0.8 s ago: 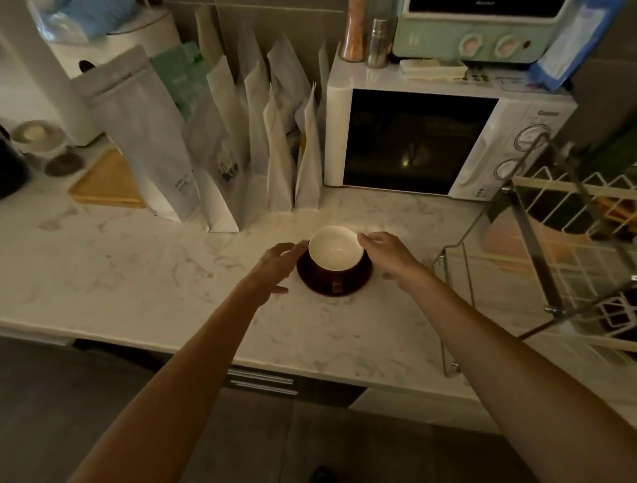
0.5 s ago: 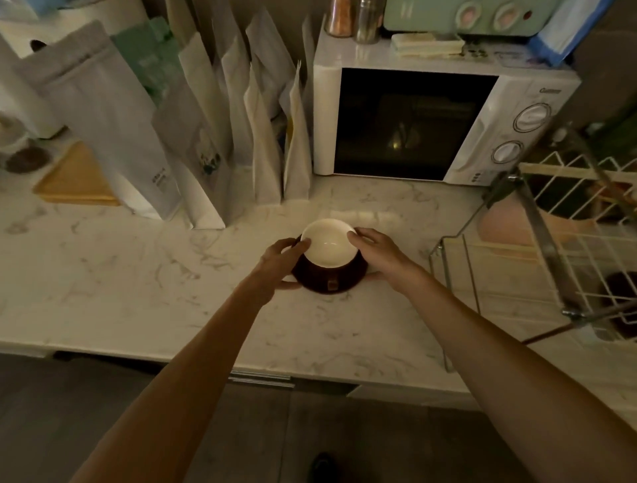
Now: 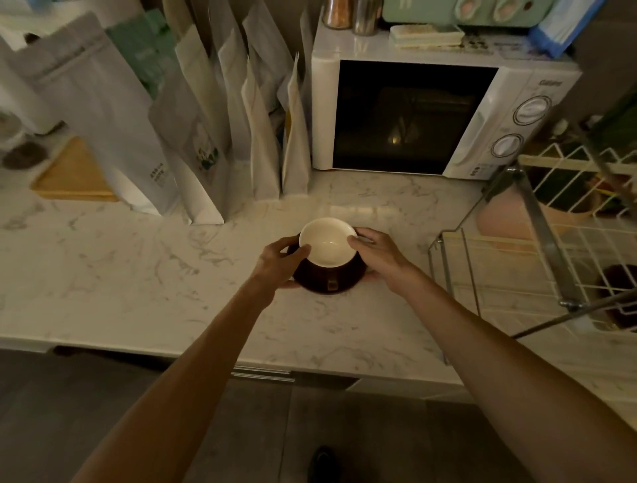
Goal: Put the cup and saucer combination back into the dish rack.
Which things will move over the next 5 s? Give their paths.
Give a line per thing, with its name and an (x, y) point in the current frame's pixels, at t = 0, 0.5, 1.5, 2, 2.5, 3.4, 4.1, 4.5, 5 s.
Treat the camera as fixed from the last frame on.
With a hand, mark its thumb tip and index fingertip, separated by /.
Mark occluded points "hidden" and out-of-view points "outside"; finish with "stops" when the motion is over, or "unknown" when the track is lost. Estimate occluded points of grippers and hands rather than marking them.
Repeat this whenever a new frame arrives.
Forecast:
brown cup with white interior on a brown saucer: (328, 257) (328, 279) (411, 444) (545, 473) (608, 398) (548, 306) (541, 301) (537, 300) (532, 300)
left hand: (308, 246)/(301, 238) (304, 270)/(297, 256) (392, 456)/(363, 414) (537, 480)/(494, 427) (596, 386)/(565, 351) (532, 284)/(514, 280) (518, 278)/(501, 280) (539, 282)/(510, 268) outside
right hand: (350, 236)/(348, 228) (352, 258)/(348, 248) (450, 420)/(432, 388) (600, 453)/(571, 418) outside (594, 289)/(581, 286) (589, 286)/(585, 284) (595, 287)/(569, 282) outside

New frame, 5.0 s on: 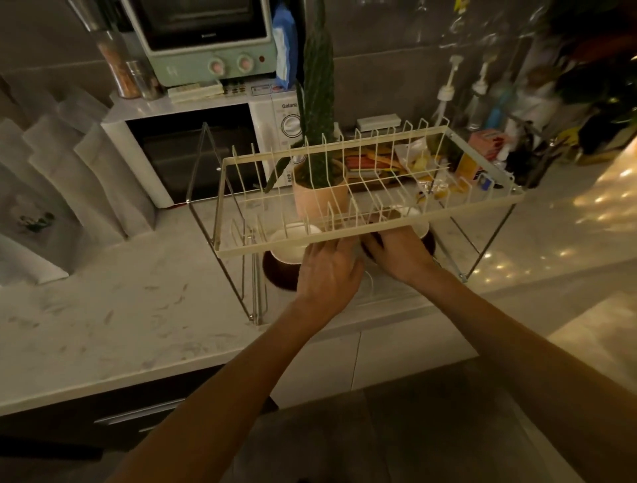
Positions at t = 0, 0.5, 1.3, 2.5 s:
brown cup with white interior on a brown saucer: (403, 235) (399, 238) (395, 238) (391, 241)
left hand: (358, 258)/(358, 229) (375, 233)/(355, 230) (385, 237)/(373, 238) (382, 263)/(373, 254)
right hand: (364, 233)/(366, 229) (418, 223)/(430, 219) (415, 227)/(416, 228) (403, 235)/(412, 228)

